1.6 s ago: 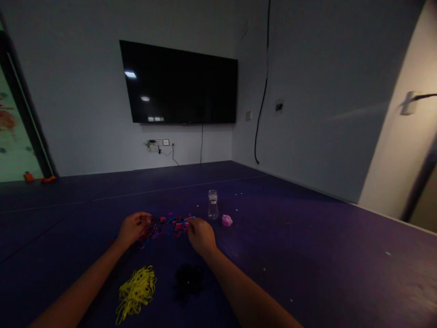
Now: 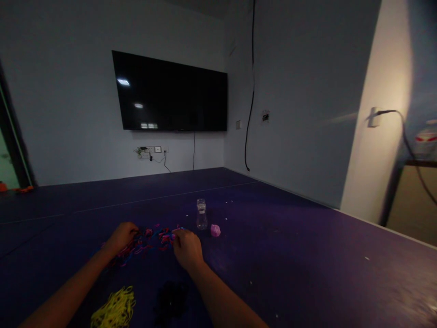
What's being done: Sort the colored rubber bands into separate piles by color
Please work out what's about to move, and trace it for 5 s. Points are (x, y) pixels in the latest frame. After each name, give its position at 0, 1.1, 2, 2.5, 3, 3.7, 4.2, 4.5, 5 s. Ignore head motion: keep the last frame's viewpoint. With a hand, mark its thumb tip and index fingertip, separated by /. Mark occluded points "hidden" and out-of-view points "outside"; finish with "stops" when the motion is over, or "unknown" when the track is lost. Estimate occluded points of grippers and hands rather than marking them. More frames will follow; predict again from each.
black rubber band: (137, 231) (163, 232) (171, 262) (172, 279) hidden hidden hidden hidden hidden
right hand: (178, 239)/(171, 234) (171, 240)/(165, 231) (184, 234)/(179, 233) (185, 233)/(180, 234) (185, 234)/(180, 233) (184, 235)/(178, 235) stops

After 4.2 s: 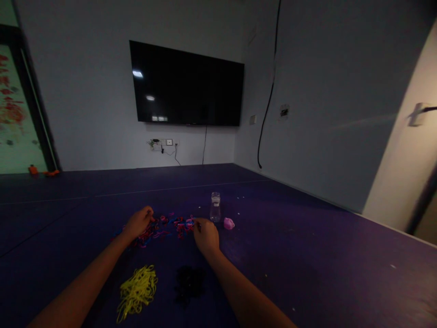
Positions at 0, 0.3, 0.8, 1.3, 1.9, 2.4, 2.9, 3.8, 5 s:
small bunch of black rubber bands: hidden hidden hidden hidden hidden hidden (172, 221) (183, 223) hidden
left hand: (153, 213)/(153, 218) (153, 213)/(154, 217) (154, 214)/(154, 220) (156, 221)/(156, 225) (154, 223)/(158, 225) (152, 222)/(155, 225) (170, 222)/(172, 224) (179, 225)/(186, 228) (162, 223)/(169, 224)

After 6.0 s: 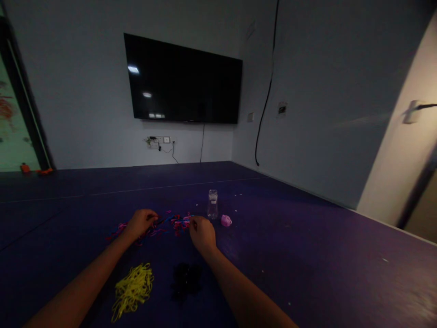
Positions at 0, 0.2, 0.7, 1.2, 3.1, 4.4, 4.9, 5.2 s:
small bunch of black rubber bands: hidden hidden hidden hidden hidden (169, 218) (180, 232) (184, 267)
left hand: (157, 218)/(160, 220) (158, 220)/(161, 220) (161, 221)/(165, 221) (162, 217)/(167, 215) (159, 226)/(165, 227) (164, 221)/(173, 222) (176, 236)/(181, 236) (179, 268)/(189, 272)

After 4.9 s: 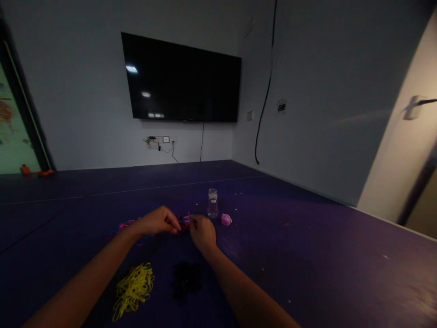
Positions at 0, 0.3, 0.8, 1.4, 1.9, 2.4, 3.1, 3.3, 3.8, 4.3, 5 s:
small bunch of black rubber bands: (180, 231) (184, 266) hidden hidden hidden hidden hidden hidden hidden hidden hidden
left hand: (176, 235)/(181, 236) (179, 267)/(189, 271) (173, 216)/(180, 216) (164, 221)/(168, 223) (166, 224)/(175, 223) (169, 226)/(177, 225) (168, 224)/(174, 225) (168, 223)/(171, 224) (173, 221)/(177, 220) (173, 224)/(178, 223) (169, 224)/(174, 228)

